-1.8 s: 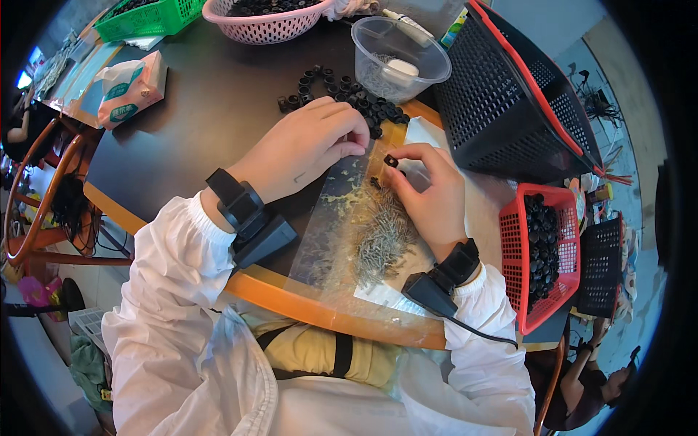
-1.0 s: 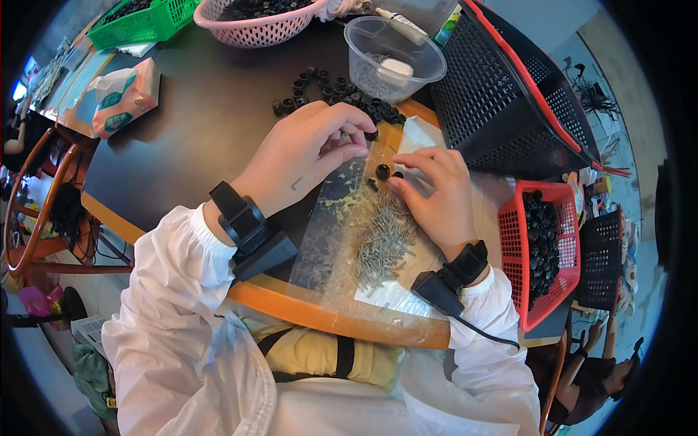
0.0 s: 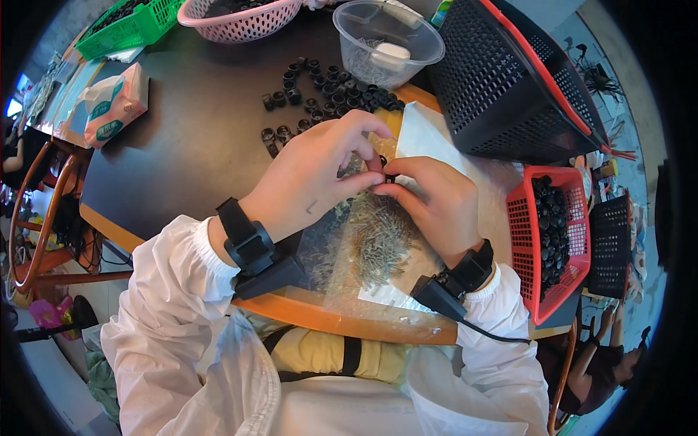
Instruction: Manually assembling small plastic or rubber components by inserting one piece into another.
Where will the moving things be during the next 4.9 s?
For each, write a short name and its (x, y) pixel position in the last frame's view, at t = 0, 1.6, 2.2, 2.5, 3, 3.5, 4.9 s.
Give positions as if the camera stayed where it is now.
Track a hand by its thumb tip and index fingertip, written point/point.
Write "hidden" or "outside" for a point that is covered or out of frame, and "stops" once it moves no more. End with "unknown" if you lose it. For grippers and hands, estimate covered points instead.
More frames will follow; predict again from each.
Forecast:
small black plastic cap: (389, 179) (394, 166) (389, 170) (388, 171) (397, 184) (398, 190) (406, 208)
black plastic ring housing: (383, 161) (378, 160) (376, 166) (377, 168) (383, 179) (388, 186) (402, 209)
left hand: (372, 179)/(381, 136) (371, 176)/(385, 144) (367, 181)/(381, 151) (367, 185)/(381, 153) (379, 194)/(389, 162) (382, 200)/(392, 169) (392, 212)/(419, 191)
right hand: (385, 189)/(394, 168) (390, 181)/(398, 159) (385, 183)/(393, 165) (383, 181)/(395, 163) (387, 201)/(407, 173) (387, 207)/(415, 184) (422, 213)/(425, 181)

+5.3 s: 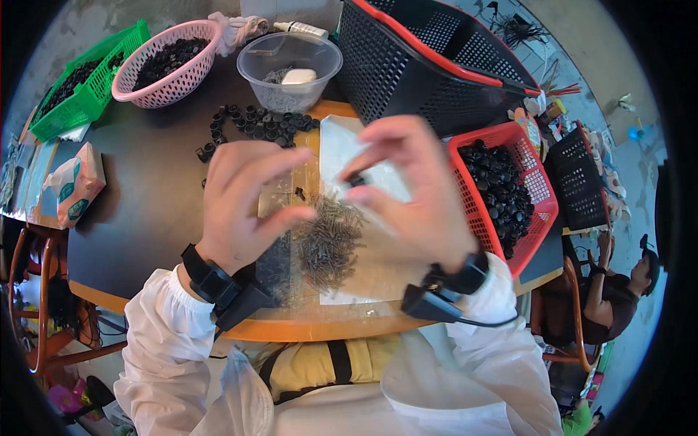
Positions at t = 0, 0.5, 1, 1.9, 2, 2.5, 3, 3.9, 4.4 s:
small black plastic cap: hidden hidden hidden (354, 172) (351, 173) (340, 185) (336, 193) stops
black plastic ring housing: hidden hidden hidden hidden hidden hidden hidden (293, 178) (310, 188)
left hand: (315, 211)/(313, 164) (263, 155)/(265, 151) (244, 142)/(241, 138) (308, 198)/(310, 186) (317, 195)/(323, 179) (321, 200)/(320, 180) (320, 202)/(323, 165) (285, 193)/(296, 171) (307, 203)/(314, 177)
right hand: (347, 198)/(364, 143) (477, 151)/(481, 135) (290, 170)/(285, 156) (361, 169)/(348, 161) (360, 169)/(344, 165) (345, 192)/(338, 175) (343, 202)/(337, 185) (339, 200)/(338, 177) (335, 205)/(337, 185)

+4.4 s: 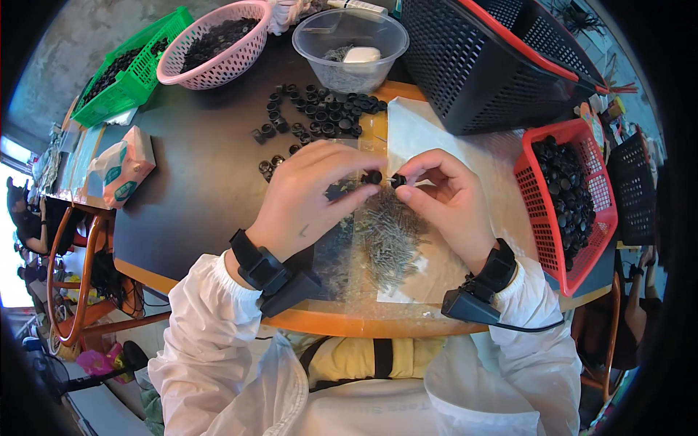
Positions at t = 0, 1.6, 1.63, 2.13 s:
black plastic ring housing: (372, 177) (345, 160) (345, 160) hidden
black plastic ring housing: hidden (259, 135) (259, 135) (367, 145)
left hand: (368, 192)/(377, 165) (242, 138)/(237, 124) (248, 139)/(243, 126) (358, 151)/(369, 131)

